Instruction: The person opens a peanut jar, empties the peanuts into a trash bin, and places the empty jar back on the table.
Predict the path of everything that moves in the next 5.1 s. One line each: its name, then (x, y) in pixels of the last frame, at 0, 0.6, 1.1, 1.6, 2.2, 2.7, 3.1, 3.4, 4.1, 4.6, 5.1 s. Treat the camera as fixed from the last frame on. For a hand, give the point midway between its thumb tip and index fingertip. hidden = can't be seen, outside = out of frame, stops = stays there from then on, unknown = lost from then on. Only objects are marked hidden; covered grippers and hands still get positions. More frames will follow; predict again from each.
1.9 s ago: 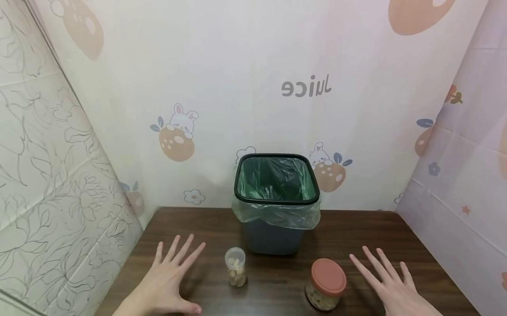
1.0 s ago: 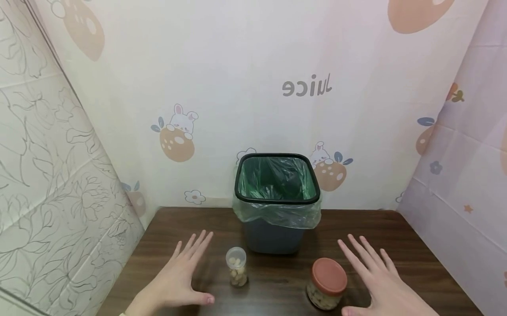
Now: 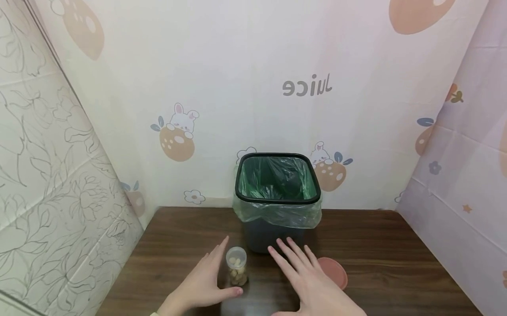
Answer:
small clear peanut jar: (237, 271) (237, 270) (237, 268) (245, 274) (251, 274) (255, 270) (256, 271) (255, 272) stops
clear round jar lid: (236, 256) (236, 257) (239, 256) (252, 266) (262, 268) (268, 266) (268, 267) (267, 267) stops
left hand: (242, 264) (249, 263) (253, 262) (263, 274) (267, 273) (270, 269) (270, 270) (269, 272) stops
right hand: (278, 280) (265, 272) (265, 268) (263, 267) (263, 266) (268, 264) (268, 266) (267, 266) (267, 272) (265, 272) (268, 263)

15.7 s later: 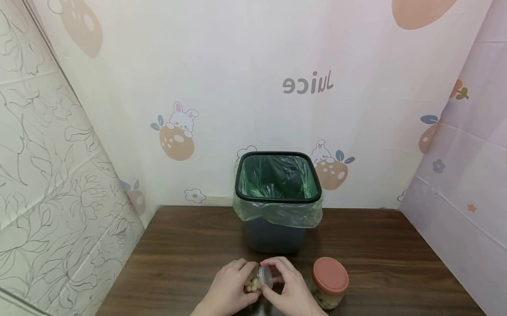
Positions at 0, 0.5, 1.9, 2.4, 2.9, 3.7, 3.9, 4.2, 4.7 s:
right hand: (268, 276) (268, 272) (271, 268) (270, 270) (268, 272) (269, 273) (269, 274) (268, 273) (272, 266)

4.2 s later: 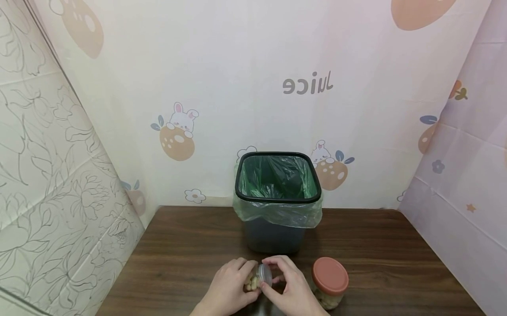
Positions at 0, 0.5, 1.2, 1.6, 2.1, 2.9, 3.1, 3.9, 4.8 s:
small clear peanut jar: (253, 280) (252, 279) (253, 279) (253, 279) (254, 279) (255, 279) (255, 279) (254, 278) (245, 265)
left hand: (267, 281) (266, 280) (265, 279) (266, 280) (266, 280) (266, 280) (266, 281) (264, 279) (253, 268)

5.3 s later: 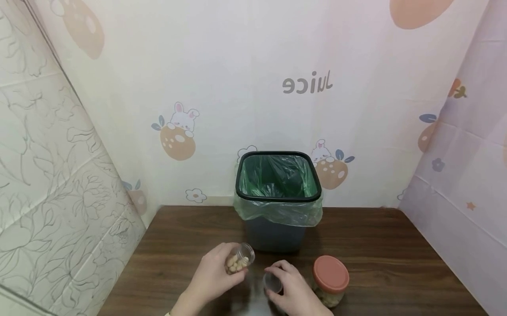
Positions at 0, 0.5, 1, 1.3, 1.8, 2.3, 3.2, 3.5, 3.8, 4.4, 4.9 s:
small clear peanut jar: (239, 259) (233, 251) (232, 251) (233, 251) (228, 246) (222, 233) (220, 207) (219, 202) (218, 198) (218, 192) (220, 173)
left hand: (250, 263) (244, 254) (243, 253) (244, 253) (240, 248) (233, 235) (232, 209) (231, 204) (229, 201) (228, 194) (231, 176)
right hand: (272, 284) (271, 288) (272, 290) (271, 288) (267, 271) (310, 235) (325, 167) (320, 160) (318, 165) (322, 169) (322, 168)

